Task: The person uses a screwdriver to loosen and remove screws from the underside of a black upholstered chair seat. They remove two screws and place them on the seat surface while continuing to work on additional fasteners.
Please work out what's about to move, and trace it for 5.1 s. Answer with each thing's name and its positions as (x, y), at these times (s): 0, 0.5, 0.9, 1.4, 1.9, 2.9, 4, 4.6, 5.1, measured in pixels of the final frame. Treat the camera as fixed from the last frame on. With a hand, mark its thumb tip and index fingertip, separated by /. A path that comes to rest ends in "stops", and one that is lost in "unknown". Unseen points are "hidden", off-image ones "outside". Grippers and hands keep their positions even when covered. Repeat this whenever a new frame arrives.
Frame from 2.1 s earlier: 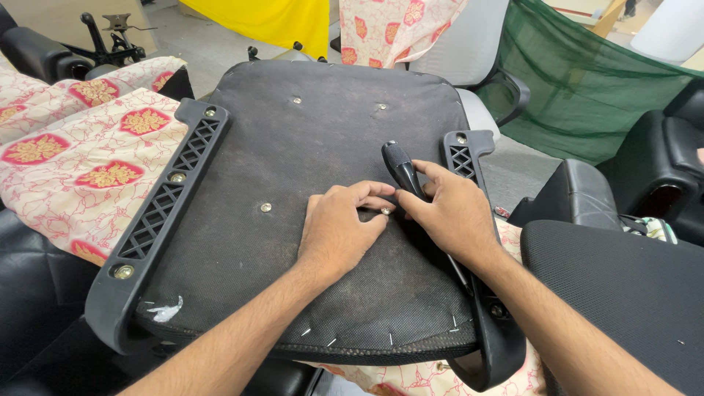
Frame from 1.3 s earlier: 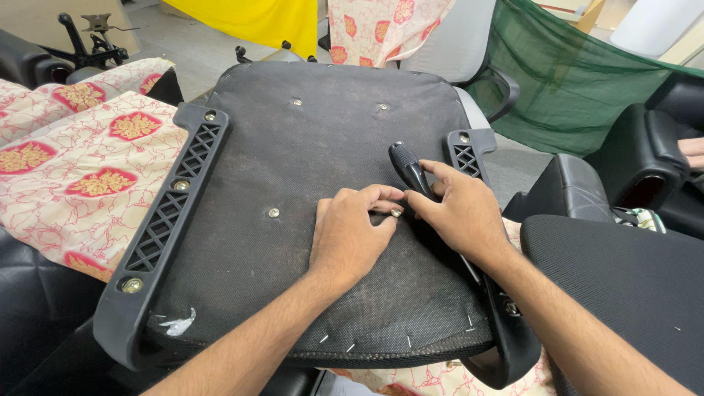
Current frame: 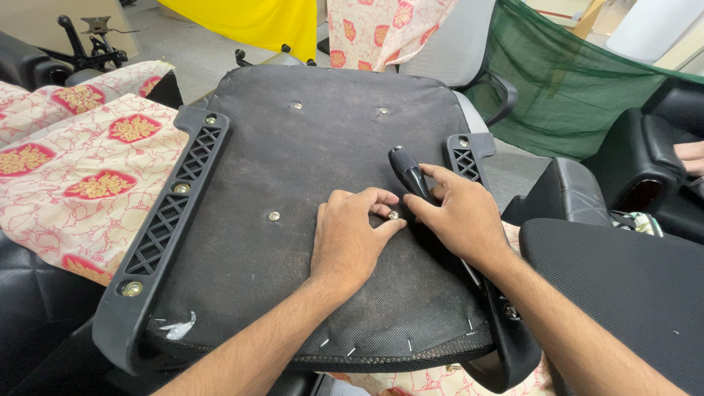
black-handled screwdriver: (417, 187) (418, 187) (418, 189) (419, 187) (356, 102) (295, 105) (275, 107) (290, 108) (314, 92)
silver screw: (393, 215) (393, 212) (376, 213) (352, 216) (328, 218) stops
silver screw: (274, 216) (274, 216) (274, 216) (274, 216) (274, 216) (275, 197) (276, 197) hidden hidden
left hand: (403, 226)/(395, 203) (403, 218)/(393, 212) (402, 204)/(389, 209) (330, 190)/(329, 181) (277, 213)/(265, 196) (288, 204)/(279, 196) stops
right hand: (409, 201)/(421, 167) (411, 201)/(420, 167) (413, 200)/(421, 167) (410, 201)/(423, 167) (348, 89)/(363, 70) (265, 129)/(297, 87) (271, 140)/(261, 103) (271, 142)/(275, 120) (300, 105)/(299, 89)

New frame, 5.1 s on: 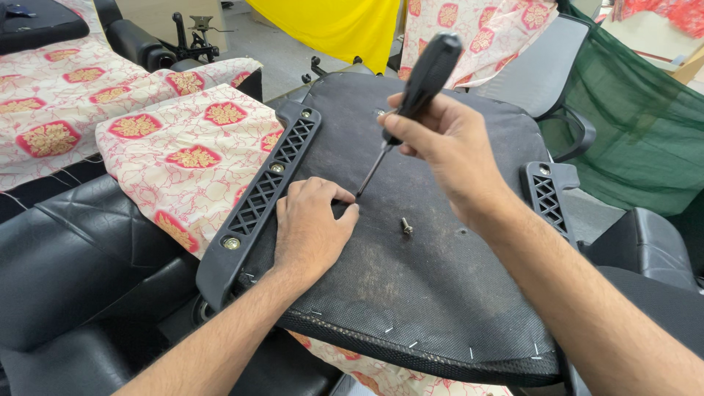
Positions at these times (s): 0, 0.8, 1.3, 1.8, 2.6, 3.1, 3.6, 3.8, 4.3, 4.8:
black-handled screwdriver: (407, 112) (447, 200) stops
right hand: (393, 122)/(393, 108) (439, 204)/(447, 184) (437, 205)/(445, 186) stops

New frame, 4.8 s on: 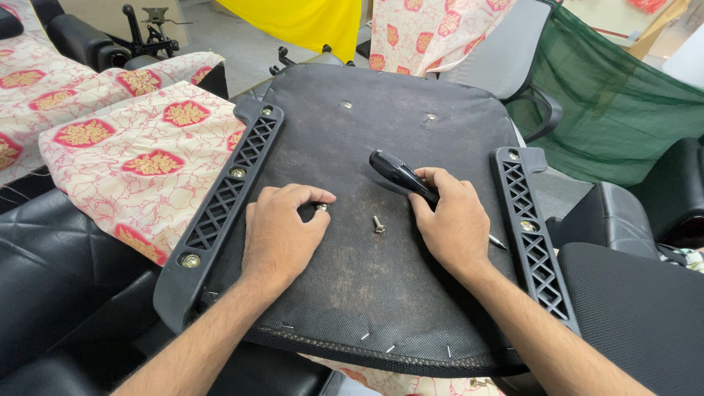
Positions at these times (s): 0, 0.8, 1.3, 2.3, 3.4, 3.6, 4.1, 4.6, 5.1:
left hand: (324, 213)/(330, 206) (332, 204)/(310, 213) (331, 209)/(313, 192) (332, 213)/(325, 208) (332, 209)/(323, 199) (333, 214)/(331, 200) (334, 209)/(325, 204) (330, 207)/(325, 199) (329, 212)/(330, 206)

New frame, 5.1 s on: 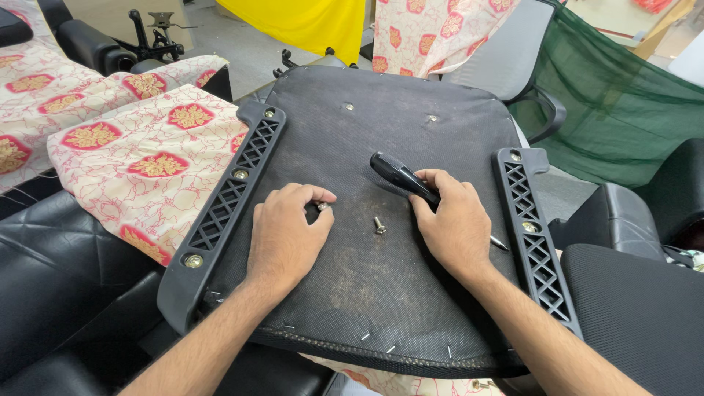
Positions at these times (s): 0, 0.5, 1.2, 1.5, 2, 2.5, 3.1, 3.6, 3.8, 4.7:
left hand: (329, 213)/(330, 207) (330, 214)/(314, 206) (336, 212)/(317, 209) (330, 213)/(311, 211) (335, 213)/(324, 209) (339, 212)/(318, 196) (332, 216)/(330, 189) (331, 213)/(328, 190) stops

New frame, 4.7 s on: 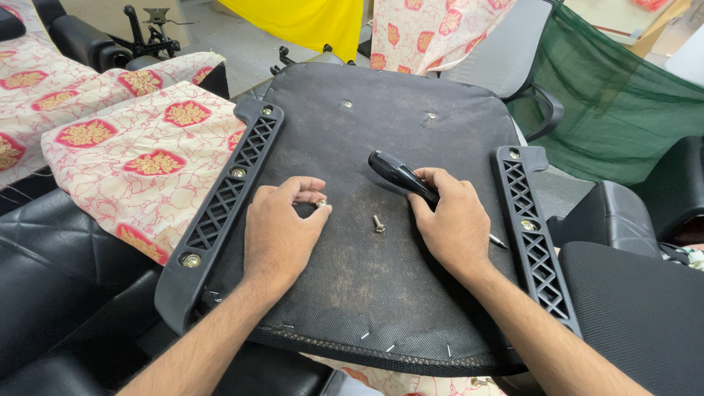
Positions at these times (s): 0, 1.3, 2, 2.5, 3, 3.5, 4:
black-handled screwdriver: (419, 188) (420, 188) (420, 188) (421, 190) (419, 185) (404, 198) (402, 196)
silver screw: (321, 202) (321, 202) (322, 204) (322, 205) (313, 207) (306, 218) (303, 221)
left hand: (327, 208)/(321, 190) (327, 207)/(330, 193) (328, 207)/(329, 193) (328, 209)/(330, 193) (339, 208)/(314, 214) (321, 227)/(310, 225) (310, 207)/(285, 236)
right hand: (412, 195)/(418, 175) (412, 195)/(419, 176) (412, 196)/(418, 177) (412, 196)/(419, 177) (409, 191)/(412, 171) (397, 203)/(399, 187) (393, 202)/(402, 194)

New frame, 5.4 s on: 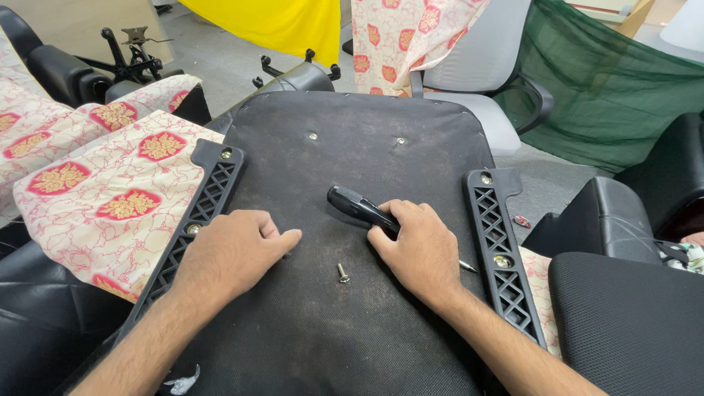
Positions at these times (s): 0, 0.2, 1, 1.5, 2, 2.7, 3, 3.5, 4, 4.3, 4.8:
black-handled screwdriver: (385, 221) (384, 222) (387, 220) (383, 247) (394, 253) (434, 257) (481, 245) (572, 317) (517, 339) (512, 339) (631, 177)
silver screw: (342, 273) (342, 273) (342, 273) (361, 271) (366, 275) (426, 276) (457, 277) hidden hidden hidden hidden
left hand: (296, 238)/(268, 261) (330, 247)/(305, 258) (365, 272)/(361, 261) (361, 271)/(360, 249) (373, 270)/(365, 263) (396, 255)/(397, 246) (436, 248)/(439, 236) (473, 305)/(468, 276) (512, 329)/(470, 258) (513, 327)/(473, 255) (424, 241)/(416, 216)
right hand: (376, 230)/(382, 218) (375, 230)/(383, 217) (378, 227)/(384, 215) (369, 259)/(378, 259) (385, 268)/(385, 275) (409, 265)/(406, 265) (455, 262)/(452, 248) (547, 319)/(546, 319) (510, 352)/(508, 350) (503, 351)/(508, 351) (615, 169)/(605, 179)

